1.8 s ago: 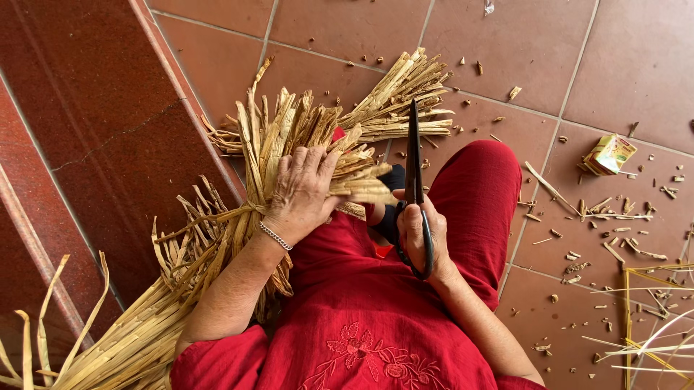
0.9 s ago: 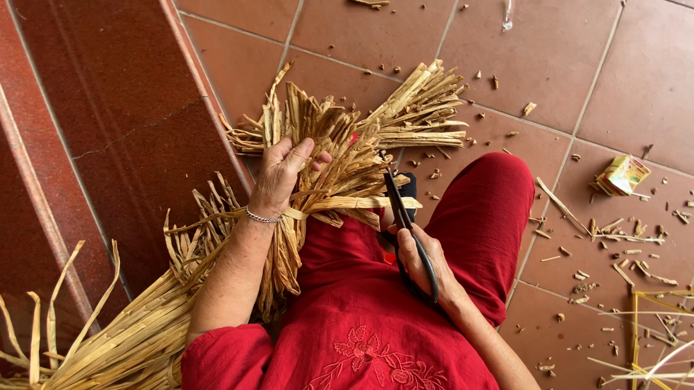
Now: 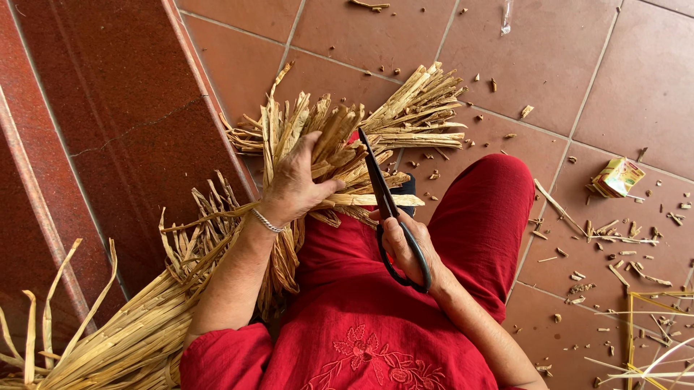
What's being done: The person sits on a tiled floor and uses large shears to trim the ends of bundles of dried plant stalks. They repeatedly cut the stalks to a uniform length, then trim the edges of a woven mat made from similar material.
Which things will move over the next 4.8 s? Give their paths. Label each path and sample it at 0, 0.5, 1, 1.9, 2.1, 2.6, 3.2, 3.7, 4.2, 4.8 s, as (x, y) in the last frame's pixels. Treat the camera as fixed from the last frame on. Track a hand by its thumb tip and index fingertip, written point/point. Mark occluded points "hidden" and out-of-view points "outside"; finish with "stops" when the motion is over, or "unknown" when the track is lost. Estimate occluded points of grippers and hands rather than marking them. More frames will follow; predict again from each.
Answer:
large black shears: (388, 210) (388, 217) (388, 242) (393, 259) (393, 259) (399, 265) (421, 249) (394, 225) (388, 222) (463, 220)
thick tied bundle of dried stalks: (293, 200) (293, 208) (298, 216) (297, 209) (299, 210) (287, 211) (294, 214) stops
left hand: (341, 178)/(324, 138) (322, 174)/(313, 148) (314, 173)/(298, 153) (307, 164)/(274, 132) (295, 164)/(252, 140) (351, 182)/(348, 177) (362, 177)/(362, 167) (354, 175)/(353, 170) (354, 176)/(357, 172) (353, 170)/(355, 166)
right hand: (390, 218)/(375, 218) (387, 224)/(372, 221) (384, 257)/(379, 245) (386, 273)/(396, 261) (386, 274)/(396, 258) (392, 281)/(402, 265) (414, 269)/(412, 243) (378, 251)/(403, 212) (375, 245)/(401, 209) (458, 230)/(441, 221)

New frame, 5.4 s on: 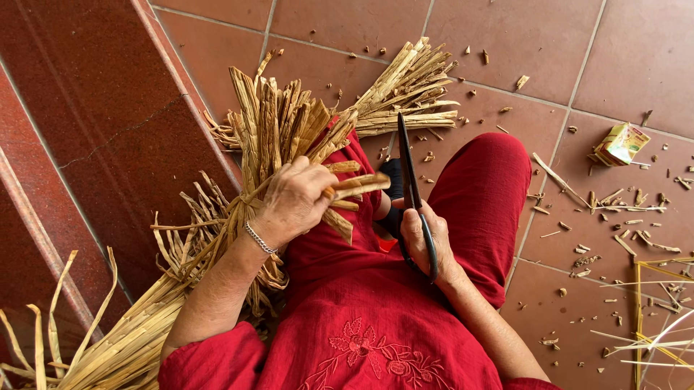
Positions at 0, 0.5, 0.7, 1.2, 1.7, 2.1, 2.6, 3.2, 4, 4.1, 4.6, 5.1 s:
large black shears: (412, 199) (403, 205) (396, 205) (388, 203) (346, 216) (262, 241) (278, 223) (279, 232) (245, 232) (252, 233) (261, 234) (274, 234)
thick tied bundle of dried stalks: (262, 193) (269, 193) (262, 193) (240, 192) (221, 198) (156, 210) (153, 210) (129, 208) (134, 205) (141, 208) (136, 206) (160, 206)
left hand: (339, 193)/(332, 189) (326, 168)/(315, 150) (318, 165)/(312, 159) (278, 176)/(259, 147) (185, 176)/(207, 159) (151, 193)/(129, 153) (140, 185)/(137, 188) (120, 193)/(120, 188) (116, 182)/(112, 179) (120, 186)/(111, 183) (113, 181)/(102, 172) (131, 182)/(125, 176)
right hand: (408, 208)/(398, 204) (402, 217)/(390, 212) (392, 221)/(382, 211) (382, 220)/(378, 202) (336, 242)/(339, 210) (250, 282)/(269, 230) (272, 237)/(274, 236) (273, 260)/(264, 238) (234, 254)/(247, 245) (243, 254)/(252, 248) (255, 251)/(260, 249) (269, 248)/(272, 249)

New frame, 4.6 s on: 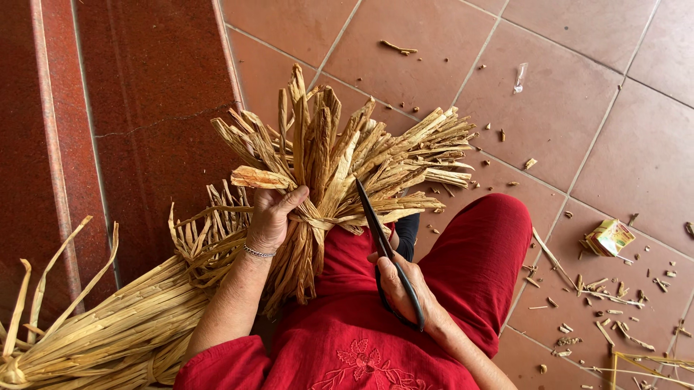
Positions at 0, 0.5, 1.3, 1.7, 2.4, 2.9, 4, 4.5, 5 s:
large black shears: (383, 249) (382, 251) (362, 241) (354, 226) (358, 198) (357, 192) (361, 191) (365, 191) (359, 193)
thick tied bundle of dried stalks: (311, 211) (313, 214) (312, 207) (302, 198) (302, 203) (305, 207) (305, 209) (303, 208) (301, 204)
left hand: (303, 192)/(298, 185) (301, 194)/(298, 189) (319, 182)/(312, 167) (306, 173)/(303, 164) (314, 170)/(314, 163) (318, 177)/(319, 166) (317, 178)/(318, 172) (312, 175)/(316, 170) (307, 169)/(310, 156)
right hand: (384, 259)/(373, 259) (383, 260)/(373, 262) (357, 260)/(356, 237) (348, 243)/(346, 222) (353, 215)/(352, 189) (352, 211)/(352, 187) (357, 213)/(355, 185) (358, 208)/(356, 191) (352, 211)/(350, 188)

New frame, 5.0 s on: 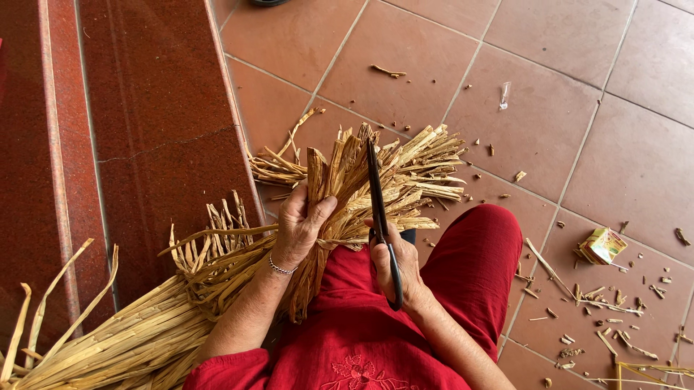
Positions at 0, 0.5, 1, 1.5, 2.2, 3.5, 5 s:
large black shears: (381, 224) (379, 212) (393, 201) (373, 190) (374, 186) (388, 224) (473, 224)
thick tied bundle of dried stalks: (324, 235) (324, 233) (323, 224) (318, 213) (319, 211) (312, 214) (327, 242)
left hand: (330, 200)/(333, 188) (336, 203)/(340, 188) (330, 187)/(327, 178) (327, 177)/(329, 170) (331, 177)/(333, 172) (284, 158)/(292, 151) (340, 286)/(309, 220)
right hand: (377, 243)/(371, 218) (376, 234)/(372, 205) (385, 227)/(374, 205) (370, 213)/(367, 186) (373, 206)/(366, 181) (391, 227)/(374, 236) (490, 223)/(455, 217)

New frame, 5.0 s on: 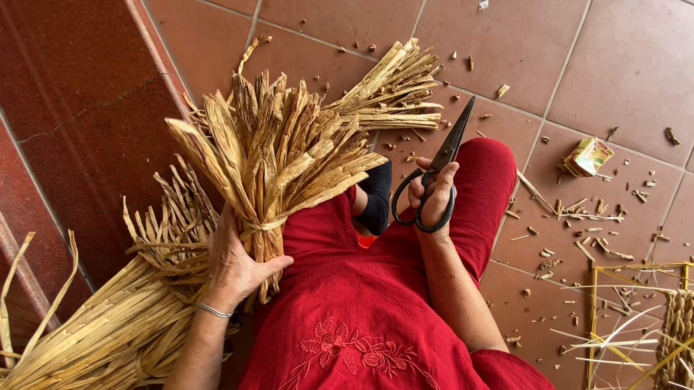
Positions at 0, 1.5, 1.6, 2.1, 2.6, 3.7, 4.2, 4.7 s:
large black shears: (438, 169) (406, 157) (403, 160) (409, 176) (493, 177) (659, 93) (669, 170) (631, 199)
thick tied bundle of dried stalks: (261, 217) hidden outside (3, 375) (54, 327) hidden hidden hidden
slim tied bundle of dried stalks: (363, 103) (363, 103) (363, 103) (363, 103) (363, 103) (342, 43) outside outside
right hand: (457, 166)/(417, 161) (428, 143)/(391, 151) (424, 144)/(388, 154) (426, 164)/(394, 166) (518, 189)/(466, 164) (678, 90)/(620, 95) (685, 177)/(631, 161) (632, 199)/(594, 186)

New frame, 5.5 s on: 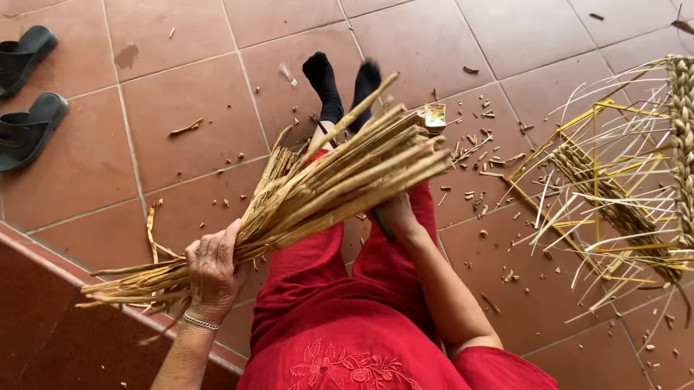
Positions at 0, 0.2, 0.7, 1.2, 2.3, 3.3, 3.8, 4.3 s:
large black shears: (380, 220) (353, 158) (352, 169) hidden (371, 202) (378, 172) (388, 172) (362, 179)
slim tied bundle of dried stalks: (282, 217) (287, 245) (307, 233) (319, 217) (281, 226) (293, 225) stops
left hand: (250, 245)/(237, 218) (247, 270)/(240, 247) (299, 236)/(297, 185) (330, 210)/(324, 169) (284, 205)/(287, 193) (300, 218)/(307, 206) (300, 217)/(305, 203) (299, 224)/(307, 211)
right hand: (361, 198)/(368, 177) (386, 227)/(392, 214) (382, 230)/(387, 231) (388, 214)/(395, 202) (376, 206)/(358, 207) (376, 176)/(374, 171) (386, 179)/(377, 176) (365, 188)/(357, 177)

